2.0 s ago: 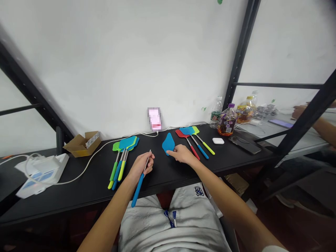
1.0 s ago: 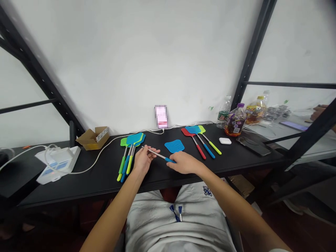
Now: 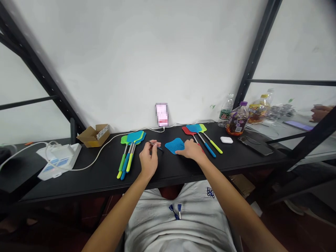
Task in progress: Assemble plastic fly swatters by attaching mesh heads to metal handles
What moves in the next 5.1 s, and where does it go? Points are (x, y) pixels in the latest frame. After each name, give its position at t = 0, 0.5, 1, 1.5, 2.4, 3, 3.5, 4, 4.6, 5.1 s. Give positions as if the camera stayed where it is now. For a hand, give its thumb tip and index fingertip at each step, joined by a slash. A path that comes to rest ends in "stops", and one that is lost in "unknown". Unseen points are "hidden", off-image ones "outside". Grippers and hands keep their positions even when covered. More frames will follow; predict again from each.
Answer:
blue mesh swatter head: (174, 146) (174, 131) (178, 129) (177, 130) (167, 130) (117, 142) (115, 143) (133, 136) (131, 133) (151, 119)
metal swatter rod: (154, 146) (159, 159) (162, 158) (162, 158) (159, 160) (150, 147) (151, 147) (160, 147) (158, 146) (169, 135)
blue handle grip: hidden hidden hidden hidden (178, 142) (171, 149) (172, 150) (173, 152) (172, 152) (178, 144)
left hand: (157, 144)/(157, 142) (165, 148)/(167, 151) (170, 153)/(171, 154) (170, 153)/(171, 154) (164, 147)/(166, 151) (142, 139)/(142, 145) (143, 140)/(143, 144) (163, 145)/(161, 147) (160, 144)/(157, 149) (169, 151)/(170, 155)
right hand: (175, 153)/(185, 146) (177, 137)/(180, 143) (175, 137)/(176, 141) (174, 138)/(175, 144) (170, 141)/(170, 148) (169, 151)/(167, 152) (170, 151)/(168, 153) (167, 153)/(173, 158) (165, 154)/(166, 155) (174, 143)/(179, 148)

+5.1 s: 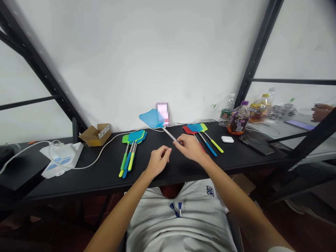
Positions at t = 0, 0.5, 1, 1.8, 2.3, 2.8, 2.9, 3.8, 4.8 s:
blue mesh swatter head: (152, 118) (196, 124) (195, 127) stops
metal swatter rod: (170, 134) (204, 133) (201, 136) stops
blue handle grip: (180, 143) (198, 148) (212, 151) stops
blue mesh swatter head: (136, 135) (136, 135) (136, 135) (136, 135) (136, 135) (137, 127) (154, 122) (178, 140) (178, 140)
metal swatter rod: (132, 147) (132, 147) (132, 147) (132, 147) (132, 147) (132, 141) (144, 138) (165, 160) (163, 158)
blue handle grip: (127, 162) (127, 162) (127, 162) (127, 162) (127, 162) (124, 164) (127, 168) (152, 185) (148, 181)
left hand: (171, 150)/(171, 154) (170, 151)/(170, 157) (160, 146)/(159, 151) (130, 152)/(126, 158) (135, 151)/(128, 155) (134, 145)/(130, 151) (144, 144)/(140, 149) (173, 152)/(172, 157) (168, 150)/(170, 156)
right hand: (175, 142)/(180, 147) (206, 137)/(206, 137) (201, 141)/(205, 140) (179, 147)/(185, 150) (178, 147)/(184, 151) (176, 145)/(182, 150) (172, 142)/(176, 149) (170, 144)/(175, 152) (176, 143)/(182, 147)

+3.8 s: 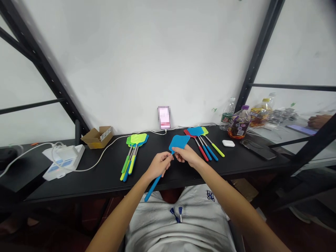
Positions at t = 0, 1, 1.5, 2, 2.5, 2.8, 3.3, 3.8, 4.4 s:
blue mesh swatter head: (179, 143) (180, 143) (175, 149) stops
metal swatter rod: (166, 163) (164, 161) (165, 161) (177, 149) (183, 140) (186, 137) (192, 137) stops
blue handle grip: (153, 188) (149, 184) (150, 184) (162, 170) (169, 158) (170, 155) (170, 153) (167, 154) (168, 155)
right hand: (172, 148)/(176, 155) (177, 146)/(183, 150) (177, 146)/(182, 149) (182, 137)/(185, 146) (177, 141)/(179, 148) (181, 136)/(182, 143) (196, 128)/(195, 135) (195, 128)/(193, 135) (191, 131)/(190, 137)

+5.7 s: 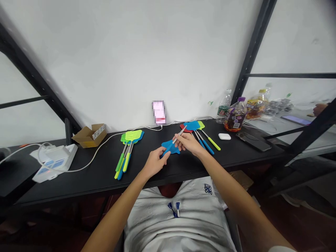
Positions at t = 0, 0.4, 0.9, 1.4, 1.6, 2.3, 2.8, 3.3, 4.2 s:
blue mesh swatter head: (170, 146) (170, 146) (172, 147) (184, 130) (190, 121) (190, 121) (185, 125) (184, 124) (192, 121)
metal swatter rod: (180, 134) (170, 141) (163, 139) (168, 140) (172, 142) (173, 142) (171, 145) (171, 144) (175, 141)
blue handle grip: (167, 150) (161, 158) (154, 168) hidden hidden hidden hidden hidden (153, 169)
left hand: (171, 152)/(170, 155) (169, 150)/(171, 150) (165, 146)/(163, 153) (166, 149)/(165, 157) (169, 151)/(167, 158) stops
right hand: (175, 134)/(174, 141) (168, 146)/(170, 145) (172, 155)/(179, 143) unknown

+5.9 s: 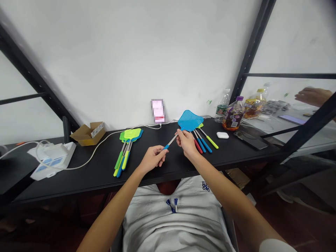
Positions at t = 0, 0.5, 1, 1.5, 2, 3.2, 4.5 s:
blue mesh swatter head: (190, 121) (194, 122) (195, 122) (191, 121) (202, 108) (196, 123) (196, 123)
metal swatter rod: (173, 139) (175, 139) (175, 138) (173, 139) (193, 125) (203, 133) (203, 133)
blue handle grip: (163, 150) (163, 149) (162, 149) (163, 149) (185, 141) (210, 144) (210, 144)
green mesh swatter head: (123, 136) (123, 136) (123, 136) (123, 136) (123, 136) (123, 122) (187, 124)
metal swatter rod: (123, 147) (123, 147) (123, 147) (123, 147) (123, 147) (118, 137) (169, 141)
green handle grip: (119, 160) (119, 160) (119, 160) (119, 160) (119, 160) (114, 145) (160, 150)
left hand: (168, 151)/(168, 154) (167, 149)/(168, 151) (166, 149)/(167, 149) (166, 149)/(167, 152) (158, 145)/(158, 145) (118, 145)/(114, 147) (163, 150)/(162, 155)

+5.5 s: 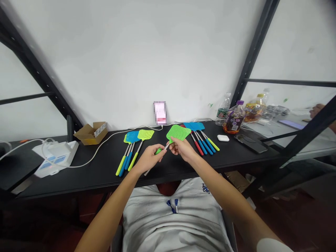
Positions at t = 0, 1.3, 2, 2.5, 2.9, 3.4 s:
green mesh swatter head: (178, 134) (179, 135) (174, 139) (177, 137) (187, 126) (186, 126)
metal swatter rod: (158, 157) (155, 153) (157, 147) (160, 140) (163, 147) (162, 148)
green handle grip: (159, 151) (153, 146) (153, 156) (157, 151) hidden hidden
left hand: (167, 151)/(166, 155) (162, 145)/(162, 149) (159, 144)/(153, 144) (161, 135)/(159, 136) (173, 140)/(174, 146) (173, 144)/(175, 149)
right hand: (170, 137)/(168, 144) (175, 142)/(179, 144) (175, 147)/(177, 148) (178, 141)/(181, 143) (179, 132)/(180, 134) (178, 134)/(179, 133)

